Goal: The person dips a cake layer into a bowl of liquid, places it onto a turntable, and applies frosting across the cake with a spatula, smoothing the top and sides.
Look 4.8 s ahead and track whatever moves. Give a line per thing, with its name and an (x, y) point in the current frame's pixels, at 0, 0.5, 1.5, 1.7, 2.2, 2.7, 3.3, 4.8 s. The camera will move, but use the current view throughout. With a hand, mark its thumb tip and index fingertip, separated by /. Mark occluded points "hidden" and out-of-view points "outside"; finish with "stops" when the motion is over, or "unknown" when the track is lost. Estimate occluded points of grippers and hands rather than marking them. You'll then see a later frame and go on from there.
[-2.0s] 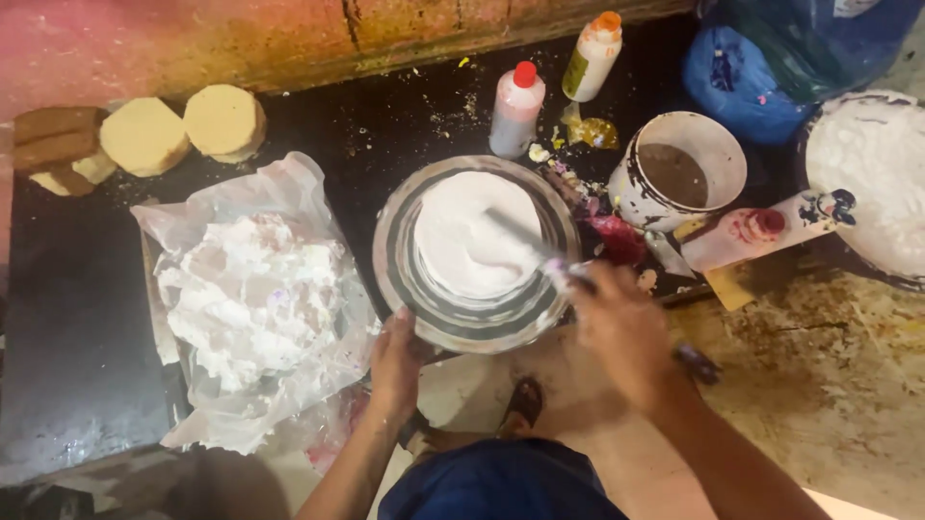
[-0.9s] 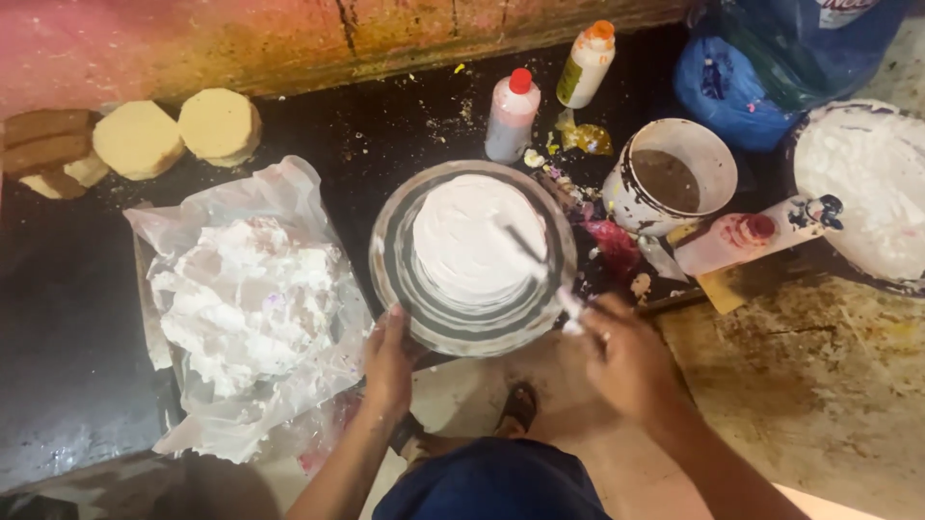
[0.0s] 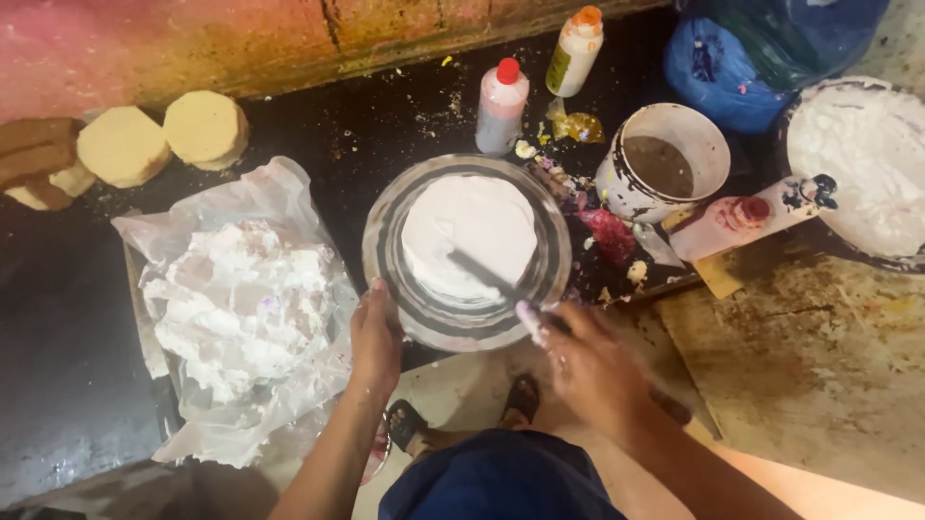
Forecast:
long metal spatula with dark handle: (549, 321) (556, 309) (582, 281) (562, 313) (364, 332) (245, 411) (261, 362) (468, 172)
round metal cake turntable: (465, 253) (470, 251) (469, 254) (469, 257) (435, 223) (435, 223) (435, 223) (415, 242)
round white frosted cake: (468, 237) (474, 232) (475, 233) (471, 239) (409, 217) (409, 217) (409, 217) (378, 230)
left hand: (375, 284)/(392, 296) (465, 360)/(469, 349) (387, 312)/(408, 309) (390, 316)/(410, 311) (406, 421)/(414, 410) (283, 497)/(271, 479) (292, 441)/(240, 427) (383, 295)/(411, 281)
right hand: (563, 344)/(545, 313) (569, 344)/(562, 326) (579, 314)/(566, 290) (562, 339)/(553, 314) (352, 321)/(348, 320) (238, 276)/(238, 262) (251, 307)/(254, 313) (500, 202)/(439, 192)

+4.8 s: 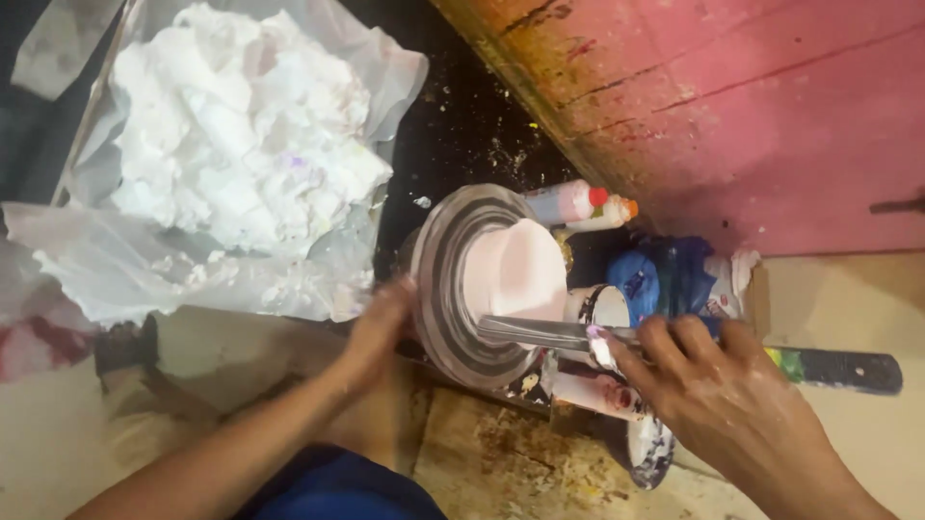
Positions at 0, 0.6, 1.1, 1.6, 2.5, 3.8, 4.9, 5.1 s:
long metal spatula with dark handle: (668, 347) (661, 345) (657, 343) (656, 337) (649, 337) (646, 318) (651, 338) (655, 295)
round white frosted cake: (517, 277) (500, 276) (495, 276) (505, 271) (514, 278) (515, 284) stops
left hand: (407, 292)/(423, 296) (414, 315)/(427, 331) (371, 276)/(403, 281) (409, 299)/(436, 318) (450, 338)/(449, 329) (443, 334)/(439, 320) (435, 312)/(438, 309) (454, 339)/(456, 332)
right hand: (669, 383)/(623, 327) (669, 376)/(626, 330) (663, 373)/(620, 326) (663, 370)/(619, 319) (659, 373)/(611, 320) (639, 340)/(611, 306) (648, 347)/(613, 315) (659, 324)/(622, 291)

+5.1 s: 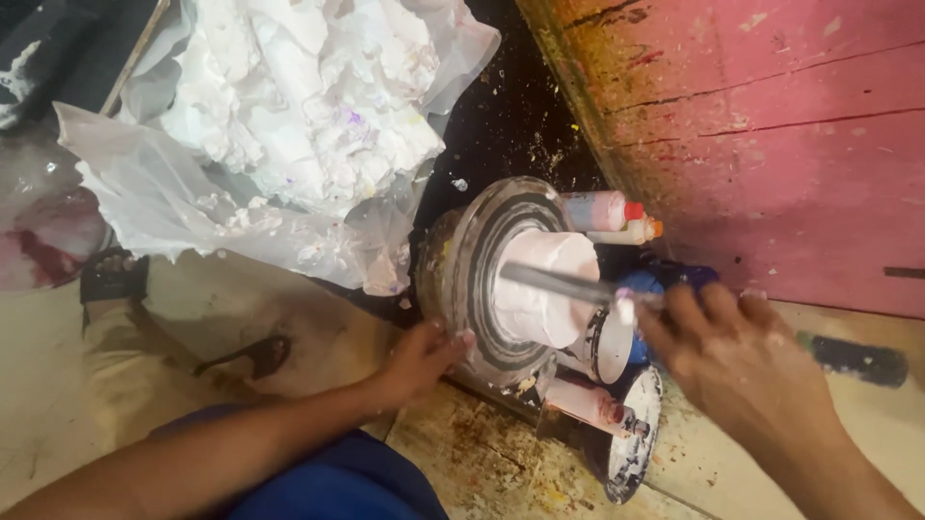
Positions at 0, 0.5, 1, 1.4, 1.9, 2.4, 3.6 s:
long metal spatula with dark handle: (685, 315) (669, 351) (671, 362) (668, 353) (665, 359) (665, 363) (330, 251)
round metal cake turntable: (512, 280) (503, 275) (505, 280) (507, 271) (503, 276) (504, 273) (569, 319)
round white frosted cake: (548, 286) (541, 275) (542, 281) (542, 273) (543, 277) (544, 277) (591, 315)
left hand: (473, 329)/(471, 324) (442, 291)/(439, 288) (464, 328)/(452, 302) (460, 307)/(459, 302) (451, 299)/(443, 285) (457, 295)/(449, 289) (219, 344)/(238, 319)
right hand: (685, 344)/(652, 307) (675, 387)/(638, 332) (672, 390)/(640, 342) (674, 390)/(639, 343) (669, 398)/(634, 346) (667, 398)/(633, 344) (419, 231)/(401, 224)

